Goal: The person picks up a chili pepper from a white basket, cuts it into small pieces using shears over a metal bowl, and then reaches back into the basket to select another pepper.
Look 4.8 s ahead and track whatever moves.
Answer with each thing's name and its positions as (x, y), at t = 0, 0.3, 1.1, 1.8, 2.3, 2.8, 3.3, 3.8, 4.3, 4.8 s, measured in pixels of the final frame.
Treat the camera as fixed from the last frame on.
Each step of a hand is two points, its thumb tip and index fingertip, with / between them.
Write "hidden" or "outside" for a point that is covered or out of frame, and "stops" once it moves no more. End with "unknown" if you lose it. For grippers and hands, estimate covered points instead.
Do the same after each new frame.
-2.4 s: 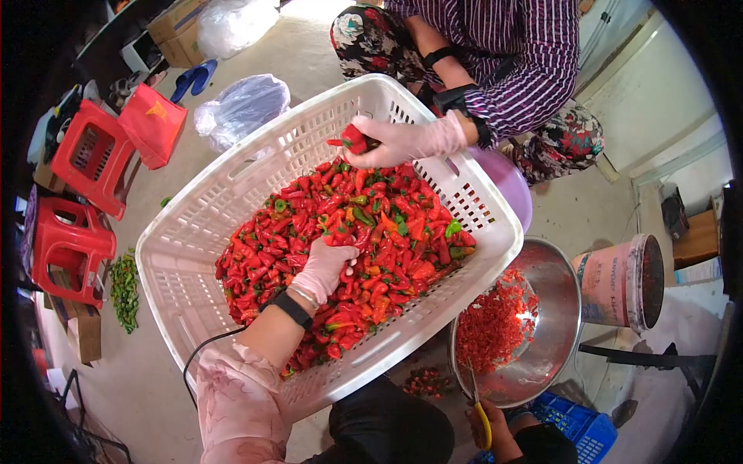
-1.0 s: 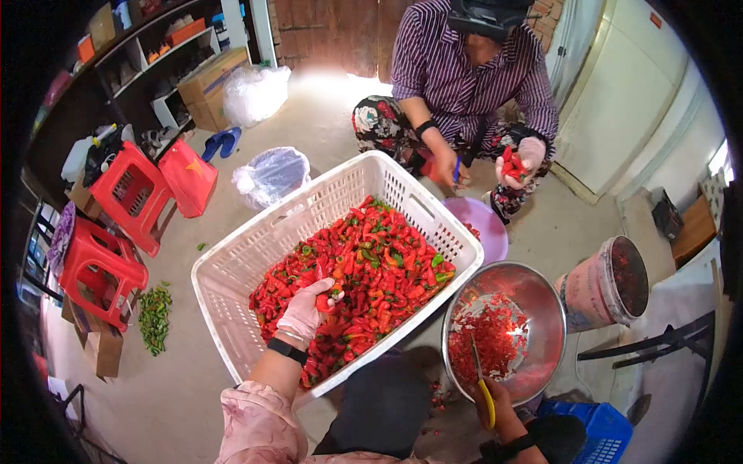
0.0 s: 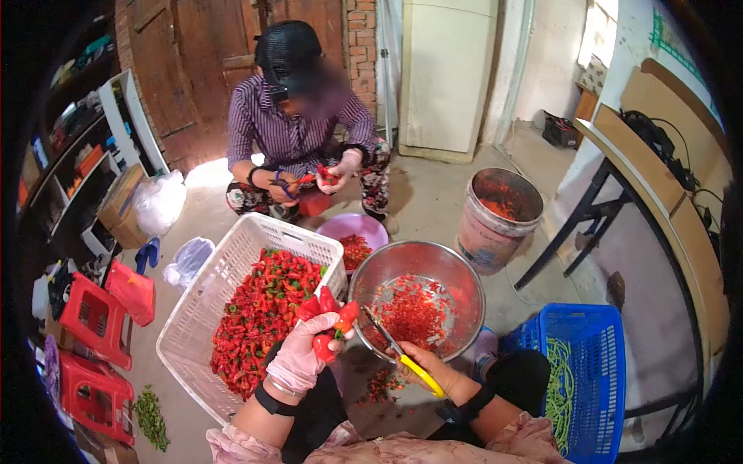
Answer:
yellow-handled shears: (403, 356) (427, 350) (425, 354) (421, 358) (430, 360) stops
handful of red chili peppers: (329, 319) (365, 314) (377, 330) (387, 336) stops
left hand: (330, 314)/(342, 309) (370, 309)/(377, 305) (390, 328)/(386, 319) (398, 334)/(393, 327) (400, 338)/(396, 328) (399, 334)/(395, 327) (400, 335)/(396, 326) (400, 331)/(396, 323) (398, 329)/(395, 322) (400, 331)/(402, 327)
right hand: (400, 363)/(389, 352) (418, 360)/(411, 347) (415, 363)/(416, 348) (412, 364)/(423, 354) (422, 367)/(432, 356) stops

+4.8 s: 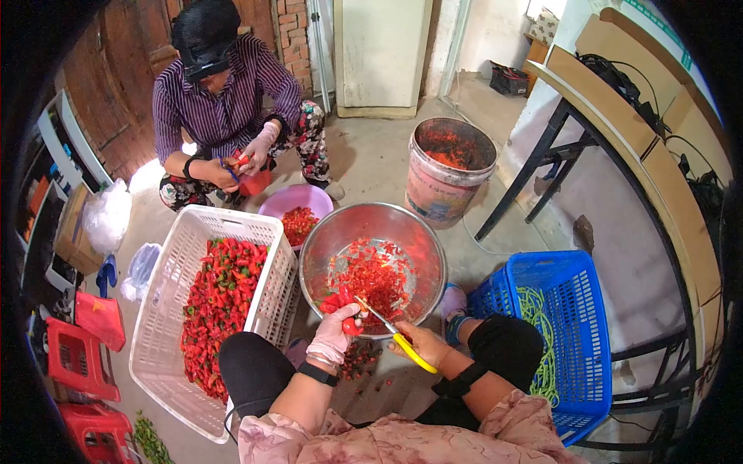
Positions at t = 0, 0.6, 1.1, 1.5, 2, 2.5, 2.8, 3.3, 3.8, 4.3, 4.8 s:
handful of red chili peppers: (341, 310) (341, 311) (349, 350) (341, 330) (340, 320) (349, 313) stops
left hand: (355, 306)/(356, 301) (351, 305)/(351, 300) (361, 355)/(357, 345) (357, 328)/(353, 322) (352, 315)/(348, 307) (360, 313)/(357, 305) (357, 312)/(354, 305) stops
right hand: (389, 347)/(393, 332) (388, 342)/(390, 333) (390, 329)/(395, 327) (383, 355)/(389, 338) (382, 349)/(391, 334) (382, 336)/(382, 342) (383, 335)/(386, 334) (386, 341)/(391, 333) (384, 345)/(393, 328) (388, 338)/(398, 319) (386, 344)/(391, 331)

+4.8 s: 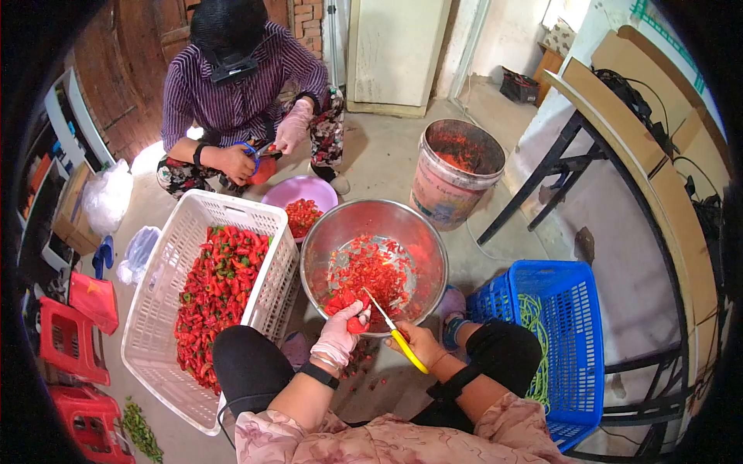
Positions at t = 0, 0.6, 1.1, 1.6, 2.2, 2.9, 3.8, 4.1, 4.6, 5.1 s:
yellow-handled shears: (395, 332) (395, 333) (395, 332) (394, 332) (394, 333) (393, 334) (394, 332) (407, 319) (399, 328) (392, 340)
handful of red chili peppers: (346, 309) (348, 310) (346, 308) (347, 309) (347, 308) (345, 307) (347, 306) (344, 308) (340, 331) (340, 321)
left hand: (359, 304)/(360, 301) (363, 306)/(360, 299) (359, 304)/(356, 296) (361, 304)/(358, 298) (363, 304)/(357, 295) (360, 302)/(354, 295) (360, 303)/(360, 298) (356, 310)/(353, 304) (354, 332)/(350, 326) (357, 316)/(356, 313)
right hand: (387, 344)/(392, 330) (388, 343)/(395, 328) (387, 342)/(394, 323) (386, 343)/(392, 331) (386, 345)/(394, 328) (384, 343)/(393, 333) (386, 342)/(395, 328) (394, 329)/(398, 322) (390, 339)/(394, 328) (384, 355)/(389, 339)

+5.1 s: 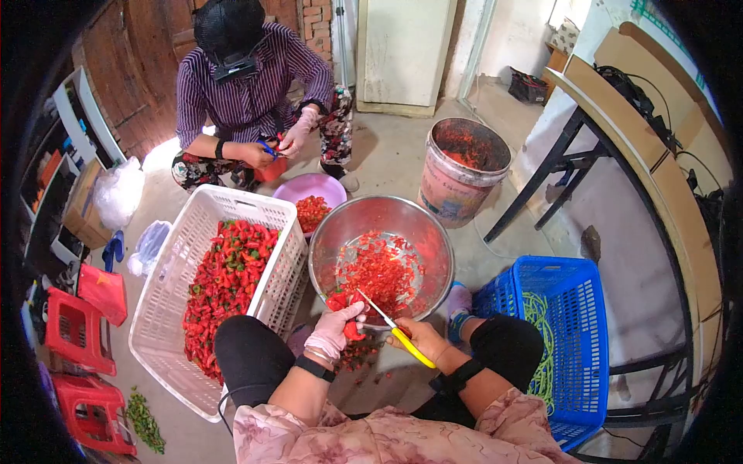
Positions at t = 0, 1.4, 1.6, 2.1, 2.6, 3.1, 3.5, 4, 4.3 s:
left hand: (361, 306)/(360, 302) (367, 296)/(368, 298) (364, 292)/(364, 293) (369, 295)/(369, 293) (364, 292)/(365, 292) (367, 295)/(367, 296) (362, 292)/(364, 293) (367, 298)/(367, 299) (358, 289)/(360, 292)
right hand: (387, 344)/(392, 329) (393, 332)/(396, 324) (393, 330)/(396, 322) (389, 331)/(399, 321) (395, 331)/(399, 317) (393, 330)/(403, 318) (394, 329)/(402, 316) (390, 335)/(404, 321) (394, 328)/(403, 316)

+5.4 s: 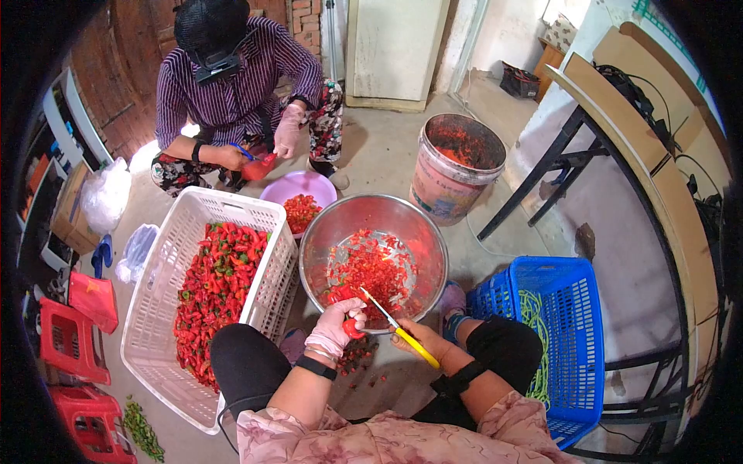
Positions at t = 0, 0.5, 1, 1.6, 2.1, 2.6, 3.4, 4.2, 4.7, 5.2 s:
yellow-handled shears: (398, 331) (398, 332) (401, 328) (397, 330) (400, 325) (396, 329) (393, 330) (400, 322) (399, 324) (393, 345)
handful of red chili peppers: (346, 305) (345, 309) (344, 306) (343, 305) (343, 304) (345, 304) (343, 304) (341, 306) (336, 336) (344, 334)
left hand: (357, 299)/(357, 304) (361, 301)/(359, 300) (358, 297)/(359, 298) (359, 300)/(359, 303) (359, 297)/(359, 300) (361, 299)/(358, 299) (360, 302)/(356, 302) (355, 303)/(353, 303) (348, 339)/(345, 342) (355, 325)/(358, 326)
right hand: (391, 340)/(390, 331) (389, 339)/(392, 335) (393, 333)/(389, 326) (390, 339)/(389, 337) (391, 338)/(395, 327) (389, 341)/(399, 323) (387, 343)/(398, 321) (391, 333)/(400, 320) (392, 332)/(400, 320) (389, 359)/(393, 340)

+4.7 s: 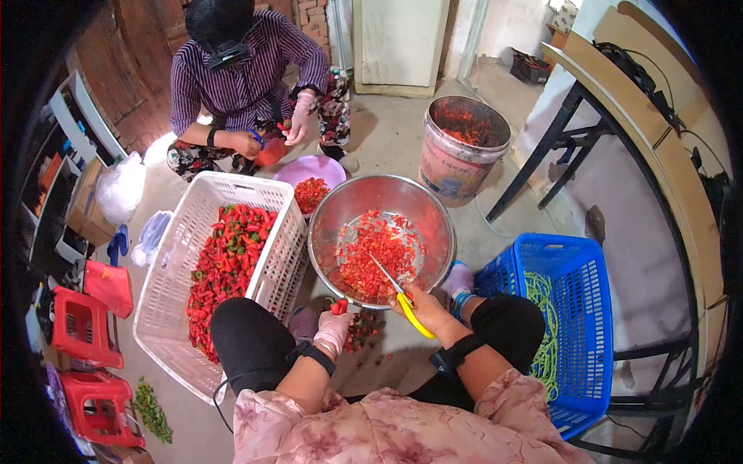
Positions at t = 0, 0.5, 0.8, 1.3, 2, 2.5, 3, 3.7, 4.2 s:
yellow-handled shears: (401, 296) (394, 316) (400, 308) (398, 310) (394, 298) (395, 299) stops
handful of red chili peppers: (340, 309) (347, 305) (343, 303) (345, 282) (360, 304) stops
left hand: (352, 312)/(350, 316) (357, 296)/(361, 297) (355, 297)/(355, 298) (354, 281)/(350, 274) (364, 280)/(369, 283) (365, 279)/(367, 281) stops
right hand: (393, 303)/(402, 292) (389, 329)/(394, 311) (395, 322)/(402, 304) (398, 321)/(405, 299) (384, 306)/(397, 294) (386, 309)/(399, 293) stops

